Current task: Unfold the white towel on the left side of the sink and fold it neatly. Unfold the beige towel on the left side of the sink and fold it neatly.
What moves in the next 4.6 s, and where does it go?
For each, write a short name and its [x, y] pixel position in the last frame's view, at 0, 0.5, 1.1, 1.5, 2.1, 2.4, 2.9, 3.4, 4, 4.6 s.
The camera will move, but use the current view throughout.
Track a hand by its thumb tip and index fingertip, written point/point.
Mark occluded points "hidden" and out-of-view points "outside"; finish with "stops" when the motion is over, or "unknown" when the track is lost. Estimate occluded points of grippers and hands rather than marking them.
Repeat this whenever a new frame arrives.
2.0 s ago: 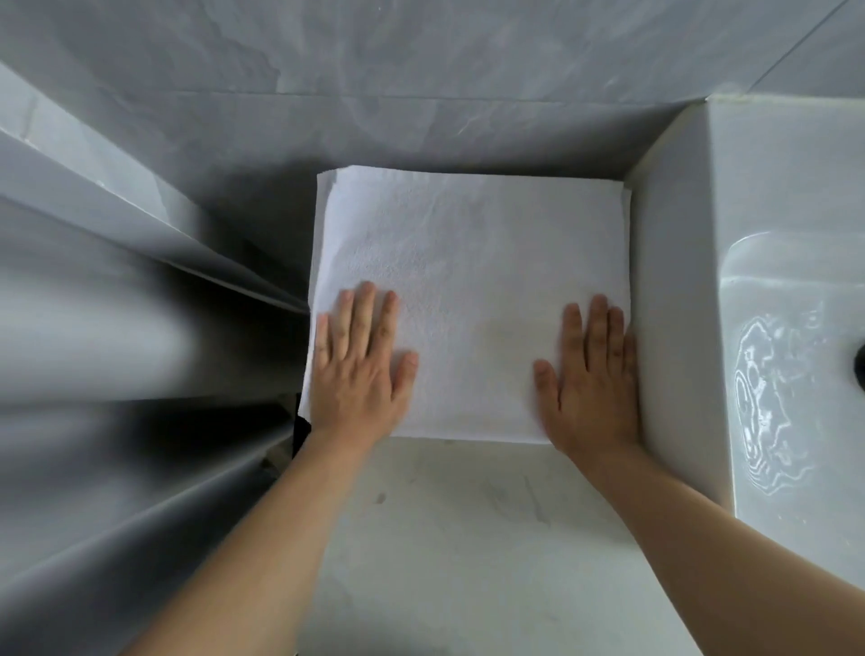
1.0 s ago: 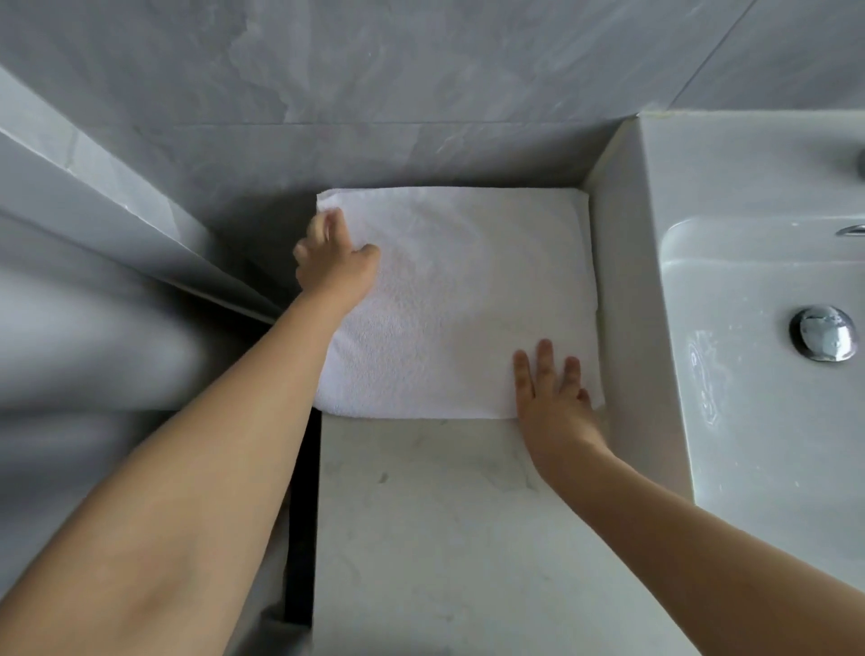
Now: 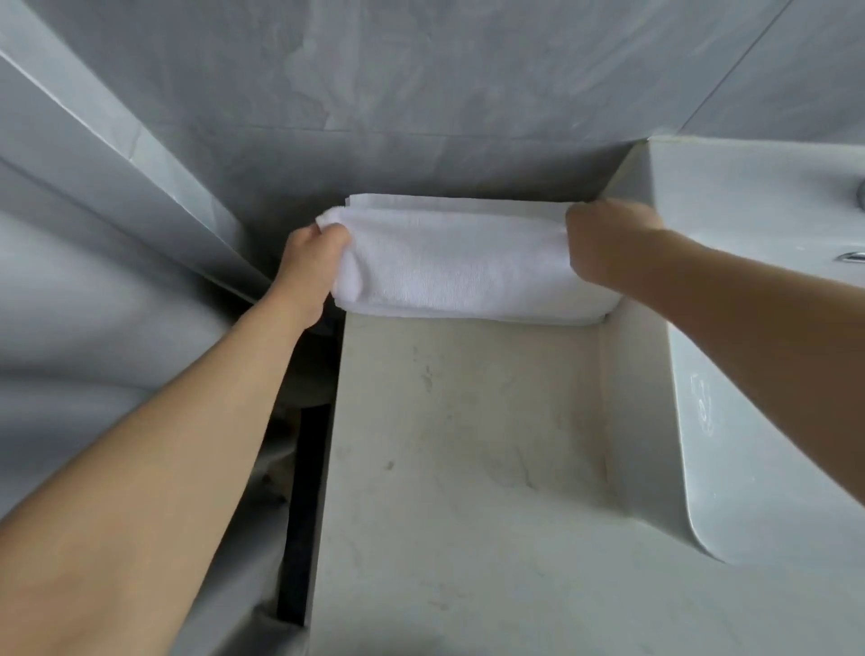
left hand: [346, 238]/[359, 241] [353, 206]/[351, 218] [342, 219]/[338, 232] [383, 239]/[388, 197] [401, 261]/[365, 213] [434, 261]/[403, 212] [425, 278]/[402, 225] [547, 377]/[533, 324] outside outside
right hand: [599, 242]/[591, 231] [591, 204]/[586, 183] [490, 263]/[494, 223] [502, 252]/[511, 215] [506, 259]/[520, 218] [505, 259]/[521, 218] [525, 282]/[550, 242] [639, 411]/[659, 344] outside outside

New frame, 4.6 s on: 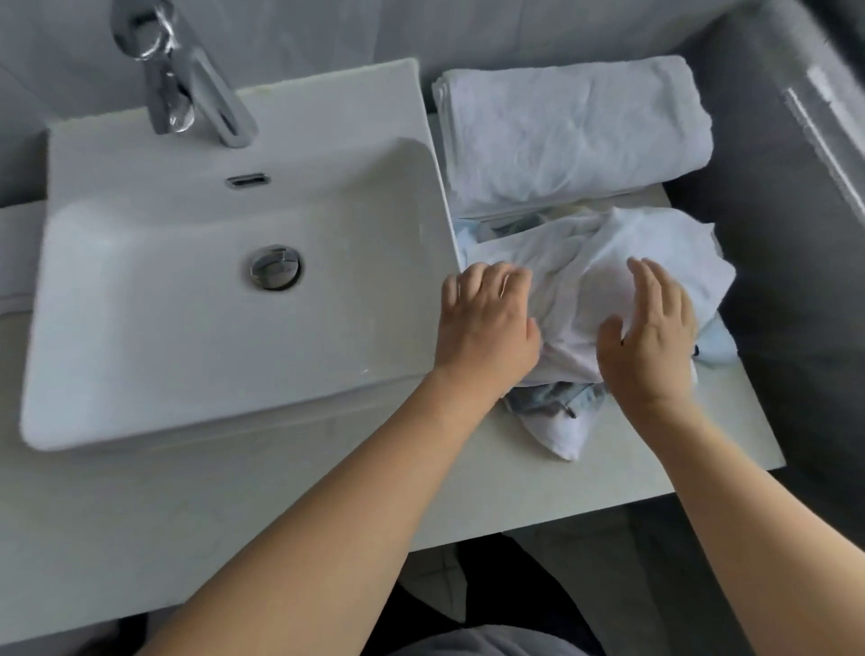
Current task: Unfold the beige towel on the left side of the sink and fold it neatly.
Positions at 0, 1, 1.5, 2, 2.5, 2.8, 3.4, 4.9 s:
white towel with gold hotel logo: [595, 284] [589, 312] [570, 312] [560, 393] [447, 446] [265, 515] outside [106, 356]
left hand: [520, 323]/[515, 285] [557, 290]/[536, 285] [510, 274]/[518, 282] [522, 408]/[508, 408] [342, 407]/[342, 429] [113, 473]/[113, 494] outside outside
right hand: [617, 321]/[635, 262] [591, 275]/[619, 271] [714, 220]/[724, 213] [616, 280]/[620, 294] [456, 366]/[467, 392] [218, 482]/[222, 497] outside [32, 251]/[35, 214]

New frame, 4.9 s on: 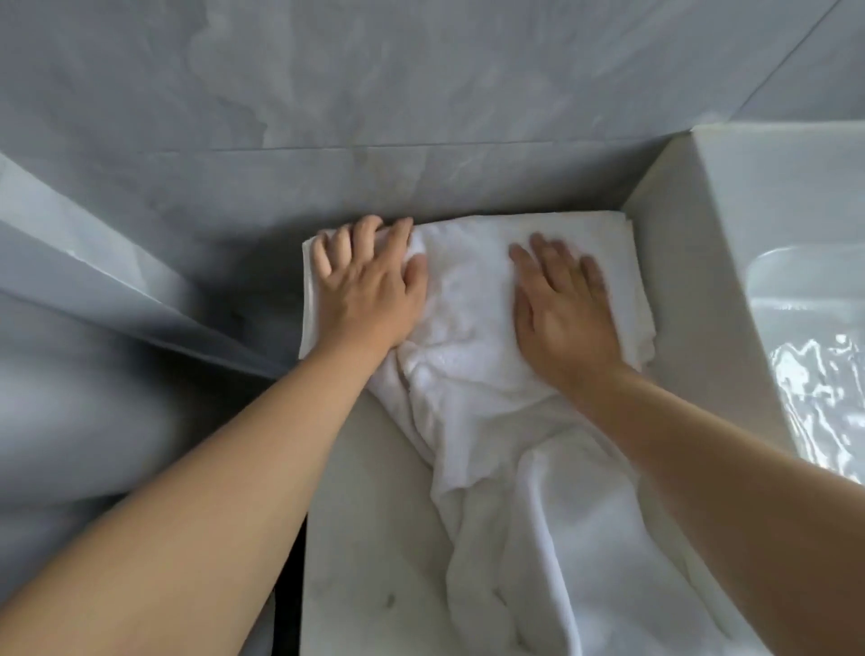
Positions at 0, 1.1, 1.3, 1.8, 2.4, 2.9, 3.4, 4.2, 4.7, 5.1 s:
white towel with gold hotel logo: [507, 433] [491, 421] [494, 422] [504, 433] [513, 457] [500, 582] outside outside outside outside
left hand: [412, 259]/[404, 227] [451, 423]/[416, 375] [454, 452]/[425, 413] [452, 454]/[423, 411] [443, 443]/[424, 412] outside outside outside unknown
right hand: [525, 292]/[530, 240] [524, 306]/[533, 248] [520, 305]/[530, 248] [577, 398]/[566, 354] [602, 611]/[577, 577] outside outside outside outside outside

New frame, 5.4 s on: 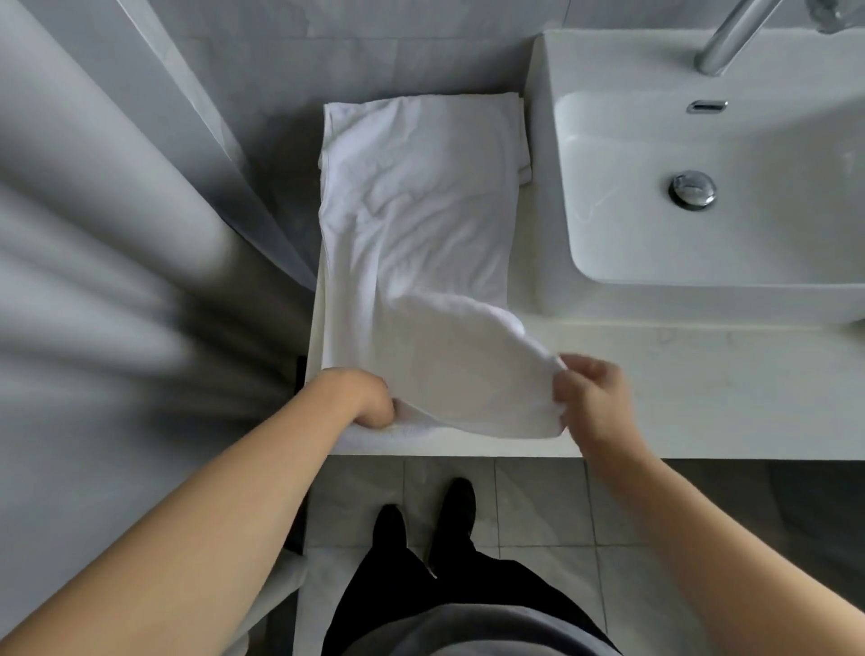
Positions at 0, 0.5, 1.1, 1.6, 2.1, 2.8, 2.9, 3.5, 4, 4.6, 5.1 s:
white towel with gold hotel logo: [426, 271] [420, 269] [424, 263] [424, 247] [430, 241] [429, 226] [428, 226] [430, 258] [427, 264] [426, 280] [424, 285]
left hand: [375, 407]/[368, 415] [344, 300]/[349, 305] [336, 251]/[322, 231] [333, 120]/[325, 144] [333, 128]/[319, 120] [397, 162]/[387, 134] [395, 159]/[385, 131] [406, 258]/[396, 223] [404, 314]/[391, 287] [366, 454]/[372, 456] [351, 418]/[356, 423]
right hand: [558, 393]/[545, 387] [496, 281]/[492, 253] [492, 246]/[496, 232] [485, 153]/[506, 141] [466, 123]/[483, 131] [461, 140]/[469, 109] [461, 139]/[469, 109] [466, 248]/[477, 223] [475, 344]/[490, 308] [540, 442]/[530, 449] [538, 433]/[534, 442]

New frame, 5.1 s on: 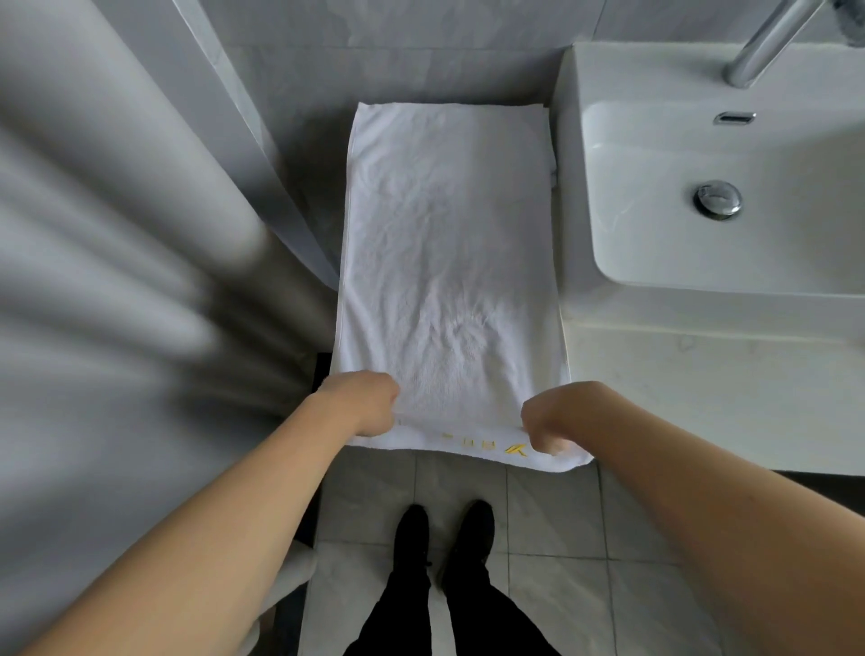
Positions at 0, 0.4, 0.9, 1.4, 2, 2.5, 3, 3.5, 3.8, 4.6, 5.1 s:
white towel with gold hotel logo: [450, 281] [455, 272] [451, 236] [450, 177] [456, 199] [455, 196] [455, 193] [456, 192] [455, 191] [454, 188] [459, 196]
left hand: [375, 406]/[379, 411] [364, 357]/[365, 365] [341, 210]/[340, 213] [359, 89]/[361, 94] [373, 109]/[363, 116] [447, 149]/[444, 130] [415, 137]/[398, 111] [372, 111]/[352, 122] [372, 124]/[365, 131] [362, 120]/[355, 128] [430, 147]/[420, 124]
right hand: [556, 430]/[552, 439] [558, 367]/[548, 362] [553, 204]/[547, 199] [560, 88]/[557, 80] [542, 103]/[548, 101] [487, 138]/[496, 120] [499, 147]/[516, 115] [505, 153]/[509, 125] [498, 153]/[508, 122] [479, 125]/[485, 109] [476, 139]/[479, 112]

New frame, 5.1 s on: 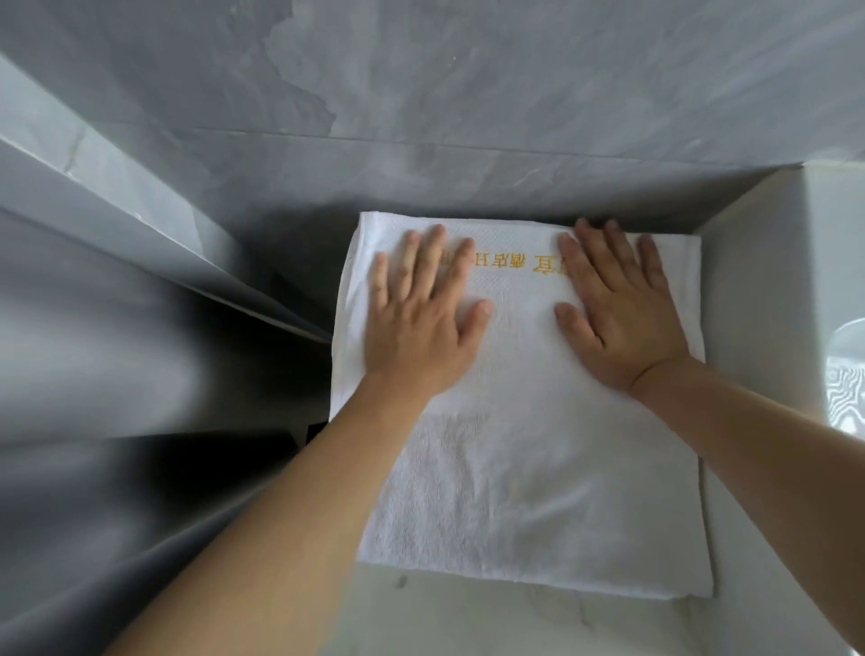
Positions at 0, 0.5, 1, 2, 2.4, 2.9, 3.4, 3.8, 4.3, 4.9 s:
left hand: [479, 305]/[461, 250] [440, 300]/[409, 243] [479, 478]/[481, 407] [476, 473]/[478, 406] [479, 477]/[474, 404] [507, 505]/[500, 438] [443, 483]/[394, 415] [465, 538]/[429, 443] [377, 528]/[438, 457] [332, 474]/[320, 490]
right hand: [562, 297]/[568, 236] [614, 348]/[656, 296] [551, 461]/[569, 390] [570, 510]/[578, 441] [572, 508]/[587, 438] [591, 498]/[597, 432] [593, 501]/[598, 434] [573, 539]/[588, 467] [614, 581]/[577, 496] [704, 486]/[689, 481]

